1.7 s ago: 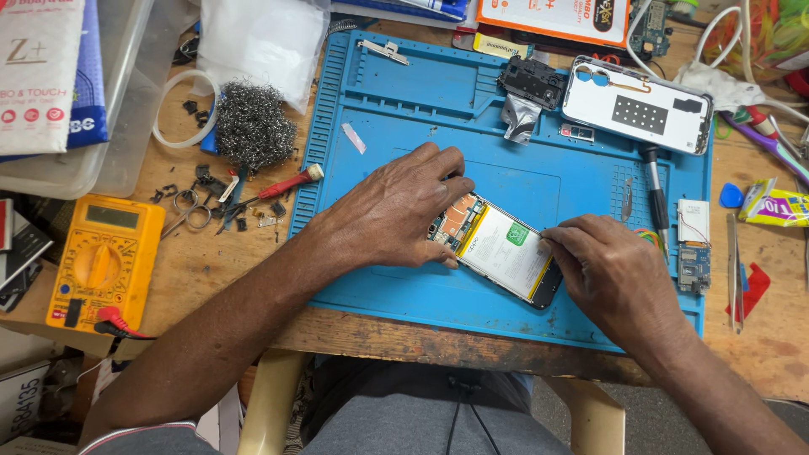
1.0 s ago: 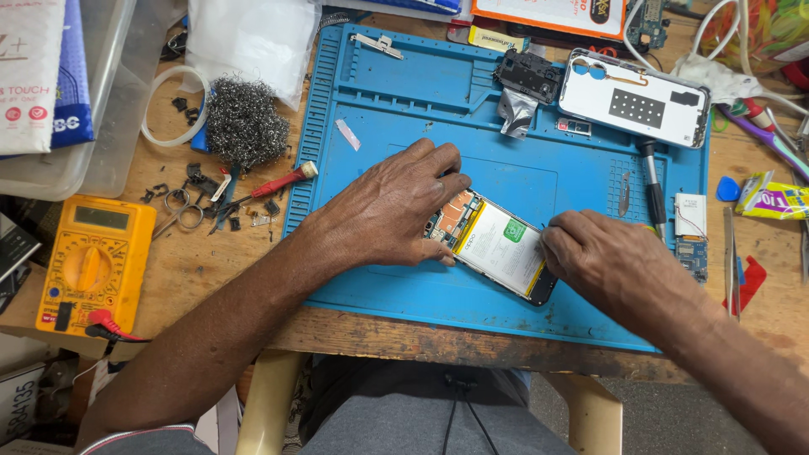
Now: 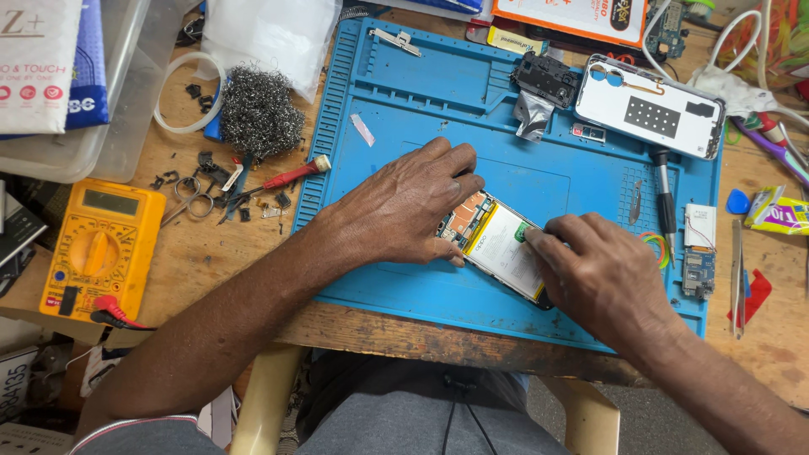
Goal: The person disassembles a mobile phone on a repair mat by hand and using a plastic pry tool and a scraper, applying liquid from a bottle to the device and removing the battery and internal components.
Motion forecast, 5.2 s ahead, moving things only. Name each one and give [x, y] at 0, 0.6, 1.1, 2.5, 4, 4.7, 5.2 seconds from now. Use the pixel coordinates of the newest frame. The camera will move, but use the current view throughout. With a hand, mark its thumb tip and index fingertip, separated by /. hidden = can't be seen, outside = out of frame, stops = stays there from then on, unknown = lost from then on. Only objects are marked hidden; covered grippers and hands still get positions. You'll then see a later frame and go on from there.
left hand: [451, 270]/[473, 192] [452, 274]/[471, 194] [454, 273]/[470, 197] [468, 287]/[491, 199] [476, 274]/[511, 227] [475, 285]/[493, 230] [473, 278]/[491, 228]
right hand: [540, 257]/[536, 239] [540, 259]/[540, 242] [539, 253]/[536, 240] [530, 246]/[537, 231] [531, 251]/[532, 235] [524, 241]/[546, 240] [524, 233]/[541, 225]

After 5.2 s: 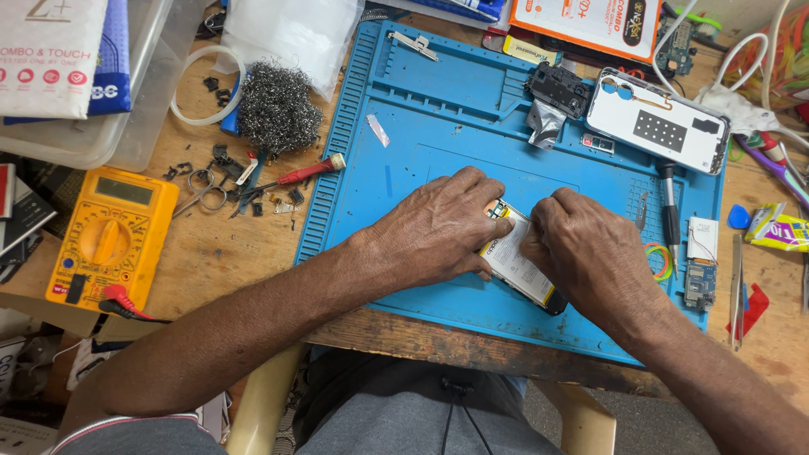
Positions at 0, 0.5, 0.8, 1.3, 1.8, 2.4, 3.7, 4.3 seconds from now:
opened smartphone with exposed battery: [509, 253] [507, 252] [510, 255] [522, 254] [519, 253] [520, 253] [514, 253] [529, 208]
left hand: [482, 279]/[502, 230] [482, 284]/[493, 234] [480, 286]/[491, 239] [480, 278]/[518, 227] [483, 278]/[519, 227] [479, 278]/[516, 226] [480, 280]/[527, 219] [444, 123]/[537, 142]
right hand: [533, 237]/[550, 230] [530, 239]/[542, 229] [528, 228]/[543, 219] [557, 225]/[552, 217] [552, 256]/[565, 246] [553, 239]/[559, 231] [547, 251]/[543, 231] [594, 212]/[582, 209]

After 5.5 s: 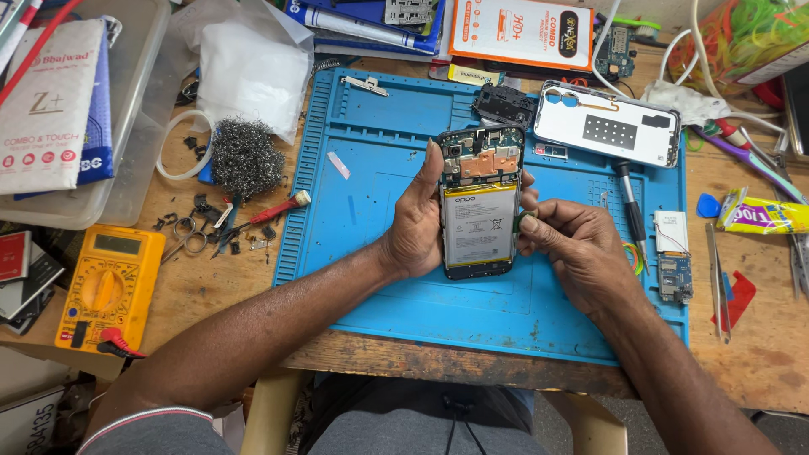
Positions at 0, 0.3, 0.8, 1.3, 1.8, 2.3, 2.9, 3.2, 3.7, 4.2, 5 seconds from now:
opened smartphone with exposed battery: [480, 205] [478, 205] [482, 203] [479, 200] [480, 198] [474, 201] [464, 194] stops
left hand: [421, 146]/[519, 174] [422, 148]/[513, 170] [433, 156]/[519, 175] [435, 138]/[520, 171] [434, 138]/[520, 172] [422, 152]/[515, 168] [404, 141]/[508, 156] [406, 138]/[507, 165] [404, 139]/[511, 167] [404, 143]/[504, 163] [405, 145]/[498, 162]
right hand: [529, 225]/[521, 224] [522, 223]/[516, 223] [506, 228]/[522, 243] [511, 225]/[517, 245] [512, 225]/[517, 240] [506, 228]/[513, 230] [511, 235]/[511, 230] [510, 234]/[508, 233] [509, 236]/[506, 233] stops

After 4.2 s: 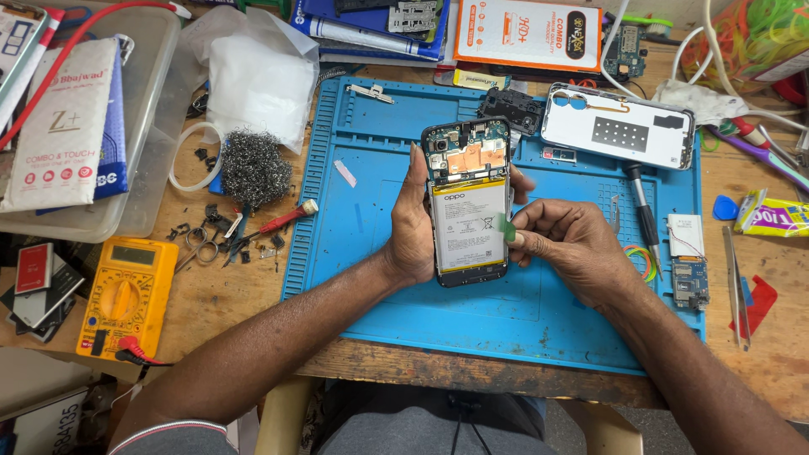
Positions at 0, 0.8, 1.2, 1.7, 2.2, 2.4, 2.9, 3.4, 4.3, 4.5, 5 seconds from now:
opened smartphone with exposed battery: [468, 203] [468, 205] [500, 206] [503, 212] [500, 213] [505, 219] [516, 228] [481, 372] [491, 373] [492, 371] [459, 236]
left hand: [407, 151]/[509, 169] [408, 152]/[503, 167] [462, 200]/[527, 182] [463, 185]/[494, 201] [462, 181]/[509, 196] [469, 205]/[534, 196] [474, 284]/[537, 231] [462, 426]/[506, 316] [429, 404]/[504, 343] [429, 407]/[504, 346] [409, 206]/[490, 206]
right hand: [515, 241]/[510, 236] [511, 239]/[509, 235] [504, 235]/[527, 245] [514, 244]/[528, 247] [512, 248]/[528, 253] [514, 250]/[521, 242] [506, 268]/[520, 261] [513, 337]/[501, 325] [506, 345]/[511, 323] [501, 349]/[500, 325] [487, 265]/[504, 267]

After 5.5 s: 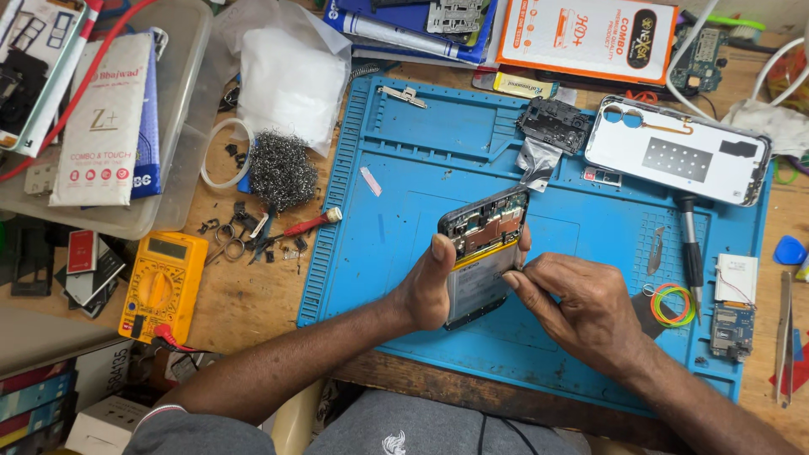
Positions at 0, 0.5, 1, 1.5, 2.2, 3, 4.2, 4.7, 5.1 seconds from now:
opened smartphone with exposed battery: [482, 257] [474, 227] [503, 266] [496, 273] [490, 272] [482, 275] [513, 268] stops
left hand: [433, 244]/[524, 235] [404, 168]/[513, 179] [473, 253]/[488, 197] [510, 263]/[516, 262] [477, 314]/[496, 285] [463, 339]/[492, 282] [405, 355]/[410, 312] outside outside
right hand: [511, 286]/[528, 296] [519, 288]/[518, 255] [548, 288]/[539, 261] [543, 284]/[552, 272] [521, 264]/[529, 253] [557, 264]/[565, 255] unknown

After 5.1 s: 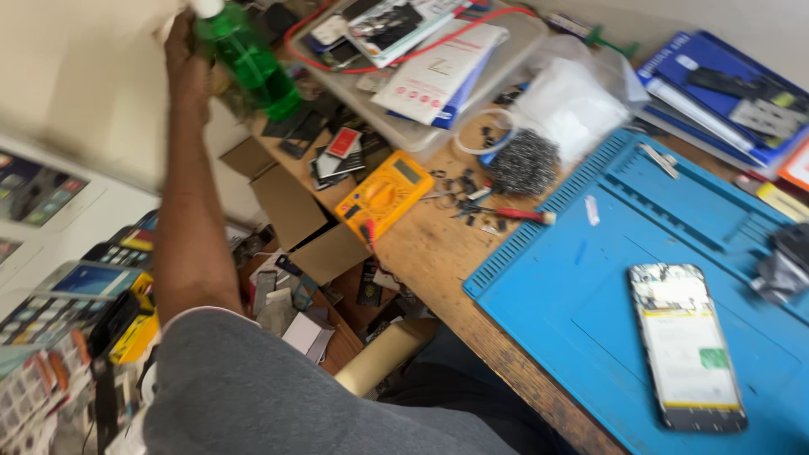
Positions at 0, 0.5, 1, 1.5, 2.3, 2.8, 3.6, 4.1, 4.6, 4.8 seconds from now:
opened smartphone with exposed battery: [686, 348] [686, 348] [686, 348] [686, 348] [686, 348] [686, 348] [686, 348] [699, 367] stops
brown bottle with white cap: hidden hidden [526, 225] [612, 294] [576, 269] stops
thin black pry card: hidden outside outside outside outside outside outside [787, 419] [770, 408] [767, 403]
left hand: [187, 31]/[166, 6] [373, 54]/[349, 15] [564, 248]/[568, 197] [626, 340]/[645, 276] [557, 314]/[563, 217] [626, 428]/[655, 385] [670, 407]/[712, 411] [693, 397]/[743, 381] [680, 395]/[733, 365] [679, 396]/[734, 361]

